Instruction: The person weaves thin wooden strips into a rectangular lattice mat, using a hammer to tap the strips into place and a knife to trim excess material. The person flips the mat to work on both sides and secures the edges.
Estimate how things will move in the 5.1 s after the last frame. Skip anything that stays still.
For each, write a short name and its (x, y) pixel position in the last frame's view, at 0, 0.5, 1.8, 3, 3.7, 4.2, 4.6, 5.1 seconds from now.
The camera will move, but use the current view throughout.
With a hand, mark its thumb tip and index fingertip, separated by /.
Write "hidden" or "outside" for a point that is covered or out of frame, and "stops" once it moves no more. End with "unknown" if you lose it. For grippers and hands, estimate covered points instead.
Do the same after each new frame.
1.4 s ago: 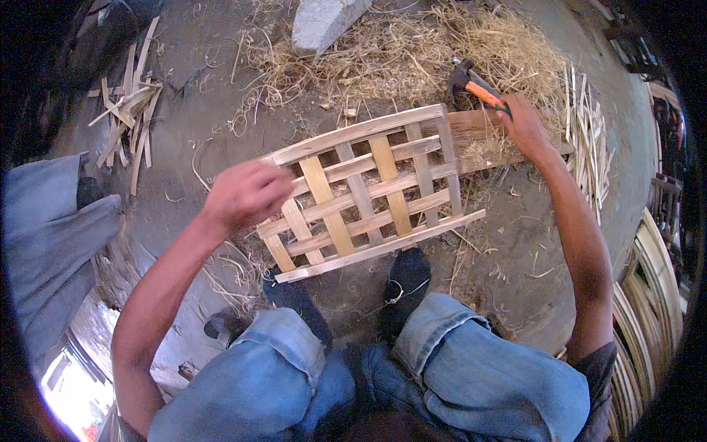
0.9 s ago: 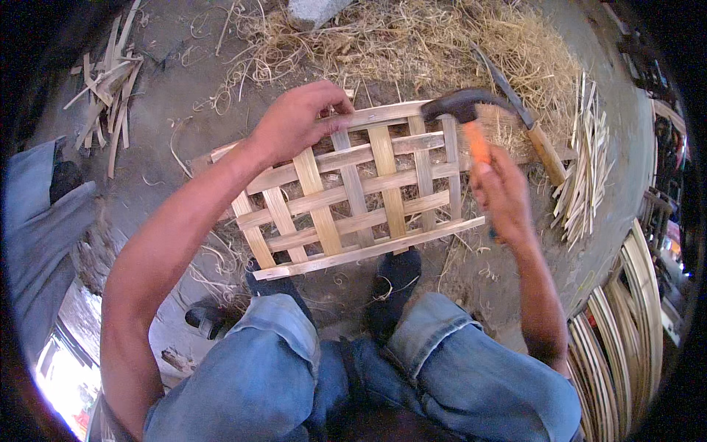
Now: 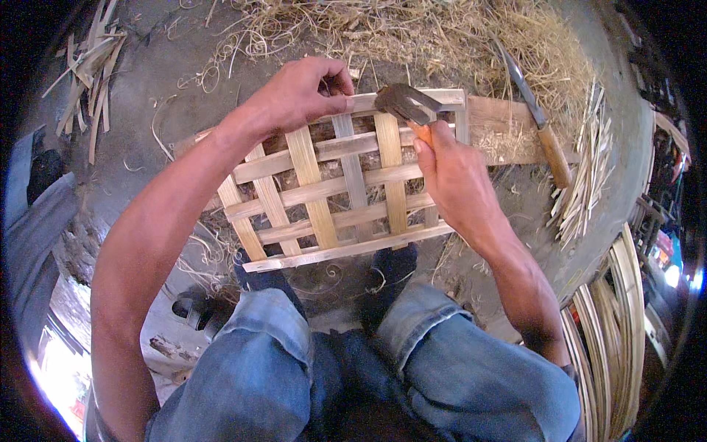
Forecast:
woven wooden lattice mat: (342, 180) (345, 183) (347, 176) (309, 13) (313, 6) outside stops
claw hammer with orange and teal handle: (420, 127) (419, 129) (578, 125) stops
left hand: (350, 105)/(342, 97) (351, 104)/(346, 94) (222, 216)/(240, 202) (125, 82)/(151, 66) (141, 72)/(166, 72) (150, 55)/(173, 48) (134, 55)/(160, 37) (165, 76)/(165, 63)
right hand: (420, 142)/(431, 139) (418, 142)/(430, 135) (473, 167)/(472, 161) (488, 101)/(486, 78) (500, 107)/(497, 77) (492, 102)/(487, 74) (485, 101)/(478, 75) (493, 97)/(488, 70)

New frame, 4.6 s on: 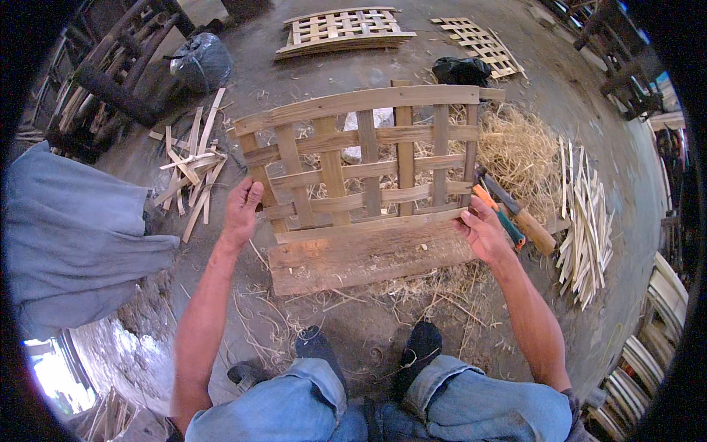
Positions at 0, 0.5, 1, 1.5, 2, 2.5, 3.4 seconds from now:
woven wooden lattice mat: (365, 161) (364, 163) (384, 145) (371, 37) (356, 28) stops
claw hammer with orange and teal handle: (493, 207) (493, 207) (493, 207) (493, 207) (493, 207) (493, 207) (428, 261)
left hand: (260, 184)/(269, 176) (272, 202)/(268, 193) (264, 217)/(262, 208) (346, 361)/(349, 355) (346, 344)/(350, 339) (332, 367)/(335, 361) (335, 351)/(337, 346)
right hand: (465, 212)/(459, 196) (468, 208)/(464, 191) (478, 197)/(474, 181) (456, 65)/(454, 58) (424, 54)/(433, 53) (510, 220)/(514, 217) (443, 264)/(443, 247)

